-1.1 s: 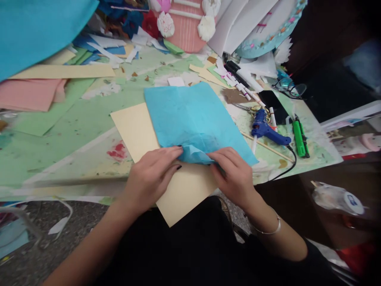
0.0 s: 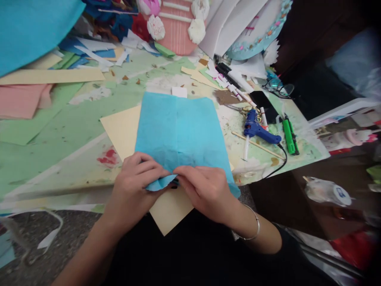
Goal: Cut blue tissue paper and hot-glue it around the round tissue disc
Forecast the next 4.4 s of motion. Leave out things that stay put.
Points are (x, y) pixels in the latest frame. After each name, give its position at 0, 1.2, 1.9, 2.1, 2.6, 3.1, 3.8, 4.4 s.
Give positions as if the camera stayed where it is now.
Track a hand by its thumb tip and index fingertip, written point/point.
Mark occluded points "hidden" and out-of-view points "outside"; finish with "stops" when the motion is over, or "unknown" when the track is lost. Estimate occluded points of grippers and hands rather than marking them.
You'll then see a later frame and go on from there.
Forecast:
blue tissue paper sheet: (182, 139) (178, 153) (175, 146) (176, 147) (179, 144) (180, 147) (180, 145) (176, 145)
blue hot glue gun: (254, 128) (246, 173) (185, 202) (188, 203) (195, 207) (207, 213) (225, 174) (215, 152)
left hand: (169, 178)/(170, 177) (151, 200)/(158, 196) (147, 198)/(155, 196) (147, 196)/(155, 193) (146, 188)/(155, 189) (150, 187)/(154, 185) (145, 178)/(156, 179) (139, 164)/(157, 168)
right hand: (177, 179)/(169, 180) (231, 185)/(225, 171) (188, 202)/(189, 198) (188, 205)/(191, 200) (197, 207)/(198, 205) (209, 212)/(207, 208) (214, 185)/(214, 178) (205, 166)/(203, 165)

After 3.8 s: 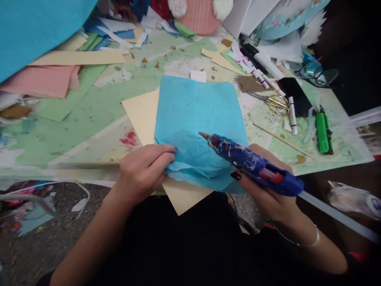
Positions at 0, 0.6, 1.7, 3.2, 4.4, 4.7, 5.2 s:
blue hot glue gun: (253, 164) (240, 139) (246, 130) (206, 149) (233, 162) (242, 158) (245, 157)
left hand: (164, 161)/(174, 163) (160, 147)/(177, 152) (192, 135)/(191, 142) (183, 174)/(190, 180) (188, 174)/(195, 177) (189, 173)/(195, 177) (179, 168)/(189, 156)
right hand: (236, 175)/(237, 168) (226, 155)/(224, 154) (231, 145)/(225, 133) (204, 161)/(210, 162) (231, 174)/(228, 169) (235, 170)/(228, 163) (235, 169)/(240, 170)

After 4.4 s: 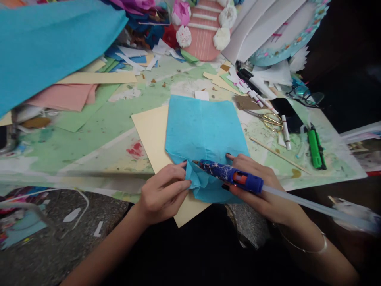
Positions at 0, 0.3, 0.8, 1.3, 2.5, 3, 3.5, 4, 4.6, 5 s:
blue tissue paper sheet: (204, 145) (206, 145) (206, 145) (206, 145) (206, 142) (208, 142) stops
blue hot glue gun: (230, 175) (238, 171) (240, 171) (243, 173) (236, 150) (248, 168) (231, 179) (219, 182) (234, 192) (235, 196)
left hand: (189, 184)/(196, 188) (190, 184)/(196, 188) (181, 179)/(190, 168) (173, 174)/(178, 172) (195, 178)/(199, 173) (194, 177)/(199, 172) (193, 183)/(202, 175) (196, 181)/(202, 174) (194, 181)/(204, 172) (197, 183)/(206, 170)
right hand: (229, 186)/(226, 181) (233, 183)/(226, 175) (233, 182)/(238, 182) (236, 185)/(234, 181) (228, 164)/(222, 143) (236, 180)/(237, 172) (217, 185)/(219, 177) (205, 190)/(211, 175) (211, 194)/(218, 185) (214, 193)/(221, 194)

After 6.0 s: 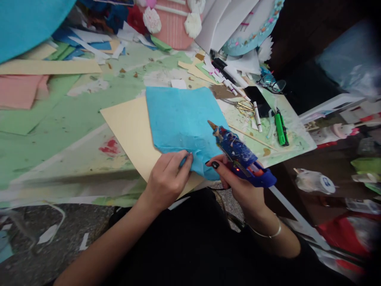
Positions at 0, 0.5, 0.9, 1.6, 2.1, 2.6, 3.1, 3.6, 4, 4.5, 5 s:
blue hot glue gun: (243, 156) (256, 144) (242, 136) (222, 152) (228, 155) (225, 154) (235, 146) (240, 146) (240, 148) stops
left hand: (191, 167)/(194, 155) (183, 164)/(189, 163) (190, 156)/(186, 159) (191, 156)/(187, 159) (190, 157)/(188, 160) (190, 157)/(187, 160) (186, 153)/(185, 155) (187, 151)/(182, 155) (183, 151)/(186, 151) (189, 166)/(190, 148) (188, 162)/(188, 145)
right hand: (213, 163)/(215, 162) (230, 153)/(232, 149) (222, 145)/(225, 142) (215, 161)/(225, 157) (219, 163)/(232, 159) (217, 162)/(230, 158) (222, 156)/(233, 154) (225, 159)/(226, 147) (224, 161)/(224, 146) stops

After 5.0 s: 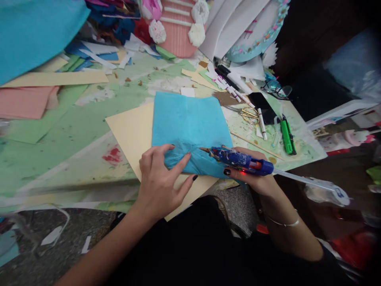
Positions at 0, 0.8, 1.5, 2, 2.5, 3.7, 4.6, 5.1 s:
blue tissue paper sheet: (189, 133) (191, 134) (195, 136) (195, 136) (193, 137) (241, 26) (191, 1) (189, 147)
blue hot glue gun: (240, 160) (241, 158) (340, 144) (318, 143) stops
left hand: (189, 172)/(189, 155) (208, 200)/(195, 157) (164, 189)/(183, 185) (153, 184)/(170, 179) (173, 170)/(175, 168) outside unknown
right hand: (224, 172)/(224, 158) (225, 170)/(225, 159) (316, 149)/(327, 148) (309, 147)/(316, 148) (235, 176)/(236, 160) unknown

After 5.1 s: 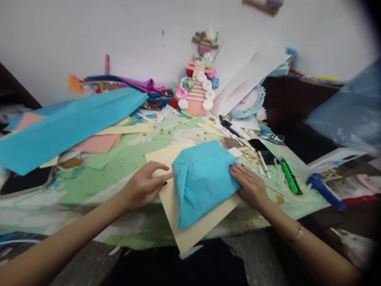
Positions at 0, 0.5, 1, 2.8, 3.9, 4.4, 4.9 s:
blue tissue paper sheet: (204, 180) (204, 172) (205, 170) (201, 172) stops
blue hot glue gun: (321, 188) (321, 188) (321, 188) (295, 184) (170, 192) (170, 197) (176, 203)
left hand: (163, 179)/(175, 174) (174, 195)/(164, 201) (169, 191)/(161, 204) (164, 180)/(163, 181) (161, 185)/(158, 190) stops
right hand: (238, 181)/(225, 174) (197, 205)/(185, 194) (181, 212)/(178, 193) (270, 191)/(268, 187) (190, 191)/(185, 195) (197, 197)/(188, 202) (201, 202)/(191, 207)

